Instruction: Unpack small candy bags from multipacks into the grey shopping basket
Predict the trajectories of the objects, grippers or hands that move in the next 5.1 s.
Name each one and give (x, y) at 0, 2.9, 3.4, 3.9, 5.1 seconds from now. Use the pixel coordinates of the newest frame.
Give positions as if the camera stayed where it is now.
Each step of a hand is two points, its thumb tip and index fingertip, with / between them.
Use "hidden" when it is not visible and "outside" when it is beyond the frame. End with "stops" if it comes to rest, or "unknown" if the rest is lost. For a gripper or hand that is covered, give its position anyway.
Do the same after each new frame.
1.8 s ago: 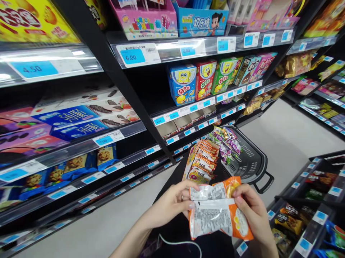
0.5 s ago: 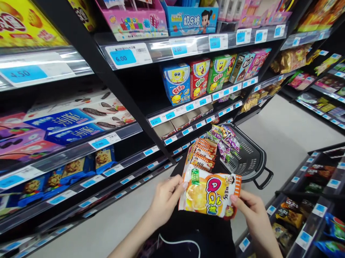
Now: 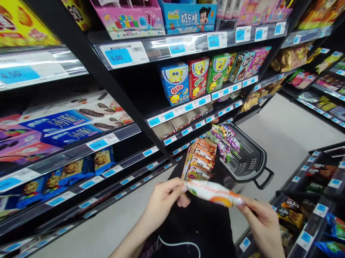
orange QQ candy bag: (213, 193) (222, 163) (223, 215) (219, 204) (222, 203)
right hand: (235, 204)/(229, 201) (232, 165)/(224, 162) (229, 214)/(229, 214) (230, 212)/(230, 190) (240, 198)/(238, 203)

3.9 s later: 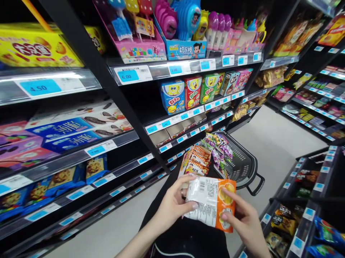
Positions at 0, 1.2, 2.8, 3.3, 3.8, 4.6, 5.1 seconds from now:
orange QQ candy bag: (210, 203) (213, 201) (214, 212) (207, 207) (207, 201) (209, 193) (210, 188)
left hand: (198, 207)/(196, 181) (195, 207)/(190, 186) (188, 206)/(196, 205) (196, 202)/(185, 206) (196, 186)/(185, 188) (194, 180)/(188, 195) (193, 180)/(194, 190)
right hand: (221, 210)/(221, 191) (229, 197)/(228, 202) (239, 224)/(233, 227) unknown

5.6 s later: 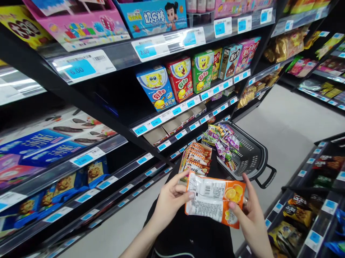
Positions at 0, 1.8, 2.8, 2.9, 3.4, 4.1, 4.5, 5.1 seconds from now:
orange QQ candy bag: (215, 199) (198, 172) (192, 210) (192, 212) (203, 192) (200, 208) (202, 206) (203, 213)
left hand: (196, 193)/(192, 173) (193, 178)/(199, 178) (164, 209)/(179, 189) (164, 211)/(177, 192) (178, 212)/(180, 209) (173, 212)/(173, 198) (182, 223)/(187, 196) (175, 212)/(184, 205)
right hand: (231, 199)/(237, 177) (203, 184)/(203, 175) (215, 227)/(204, 231) (216, 229)/(207, 233) (218, 206)/(222, 187) (221, 212)/(222, 194) (221, 211)/(218, 209) (221, 214)/(219, 215)

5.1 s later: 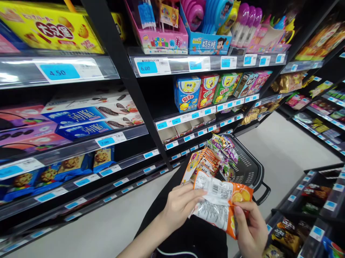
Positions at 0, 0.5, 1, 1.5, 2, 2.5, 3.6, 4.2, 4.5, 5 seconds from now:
orange QQ candy bag: (221, 204) (212, 204) (210, 207) (212, 208) (213, 219) (217, 224) (208, 228) (202, 226) (204, 231) (210, 215)
left hand: (200, 197)/(205, 194) (201, 189)/(198, 200) (195, 192)/(197, 199) (194, 198)/(196, 202) (196, 209)/(194, 205) (193, 205)/(195, 214) (208, 219)/(210, 213) (205, 202)/(200, 218) (211, 214)/(209, 219) (203, 197)/(207, 201)
right hand: (236, 208)/(233, 209) (226, 199)/(231, 212) (223, 205)/(229, 218) (225, 209)/(227, 215) (231, 216)/(236, 226) (234, 227)/(238, 238) (211, 216)/(209, 221) (209, 222)/(206, 226) (209, 225)/(210, 235) (224, 233)/(224, 216)

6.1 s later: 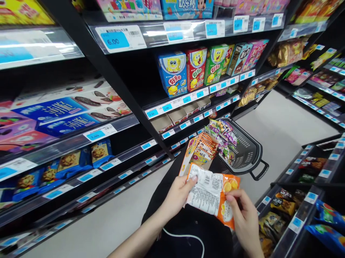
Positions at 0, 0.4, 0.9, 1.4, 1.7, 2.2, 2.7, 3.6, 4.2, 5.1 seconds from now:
orange QQ candy bag: (212, 195) (213, 199) (218, 209) (212, 208) (218, 198) (221, 199) (208, 212) (240, 158) hidden hidden
orange QQ candy bag: (201, 157) (201, 157) (201, 157) (201, 157) (201, 157) (201, 157) (201, 157) (201, 157) (201, 149) (213, 190)
left hand: (201, 177)/(205, 185) (200, 183)/(207, 190) (196, 200)/(207, 196) (178, 194)/(191, 183) (195, 191)/(193, 166) (197, 187)/(194, 190) (195, 187)/(201, 175) (194, 167)/(197, 167) (200, 152)/(204, 149) (191, 170)/(202, 166)
right hand: (228, 196)/(226, 201) (229, 197)/(232, 203) (241, 213)/(239, 209) (252, 231)/(238, 221) (236, 207)/(245, 187) (232, 207)/(229, 207) unknown

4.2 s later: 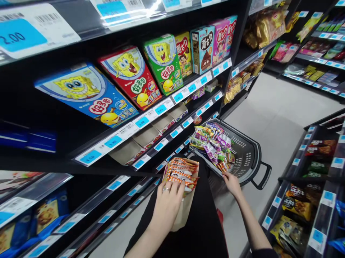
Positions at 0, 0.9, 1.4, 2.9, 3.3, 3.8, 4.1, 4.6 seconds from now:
orange QQ candy bag: (178, 186) outside outside outside outside outside outside outside
left hand: (176, 192)/(183, 183) outside/(173, 230) outside outside/(191, 247) outside/(189, 242) outside outside outside/(182, 249)
right hand: (221, 174)/(221, 174) outside outside/(222, 240) outside outside outside outside outside

